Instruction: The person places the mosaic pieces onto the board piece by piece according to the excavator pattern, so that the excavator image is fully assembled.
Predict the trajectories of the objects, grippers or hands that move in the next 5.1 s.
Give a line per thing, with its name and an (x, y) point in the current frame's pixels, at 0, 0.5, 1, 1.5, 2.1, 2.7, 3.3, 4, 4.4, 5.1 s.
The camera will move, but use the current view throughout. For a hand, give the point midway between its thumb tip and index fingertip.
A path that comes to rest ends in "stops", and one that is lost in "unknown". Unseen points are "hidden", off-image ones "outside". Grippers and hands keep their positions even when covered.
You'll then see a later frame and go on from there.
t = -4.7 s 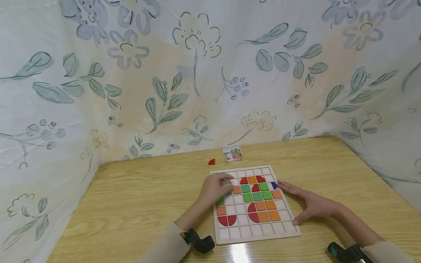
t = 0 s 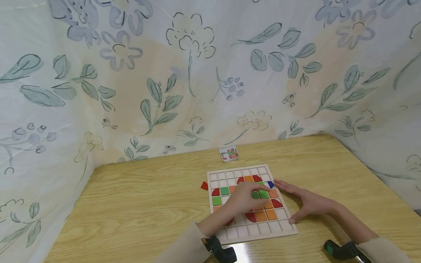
red quarter-circle mosaic piece: (205, 186) (205, 186) (205, 186) (198, 193) (199, 196) (198, 197) (198, 197) (224, 196) (252, 205) (281, 212)
left hand: (272, 197) (236, 187) (208, 185) (200, 186) (200, 196) (203, 197) (202, 198) (230, 196) (260, 203) (289, 211)

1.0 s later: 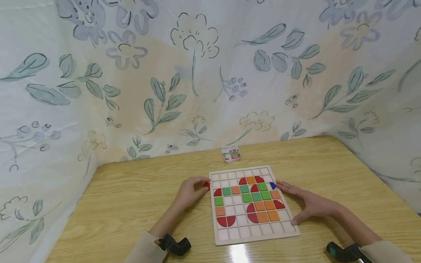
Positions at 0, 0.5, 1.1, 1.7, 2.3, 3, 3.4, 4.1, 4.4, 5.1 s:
red quarter-circle mosaic piece: (207, 186) (199, 192) (201, 196) (200, 197) (200, 196) (226, 196) (254, 205) (283, 213) stops
left hand: (210, 185) (202, 186) (201, 195) (205, 197) (204, 197) (231, 196) (262, 204) (291, 212) stops

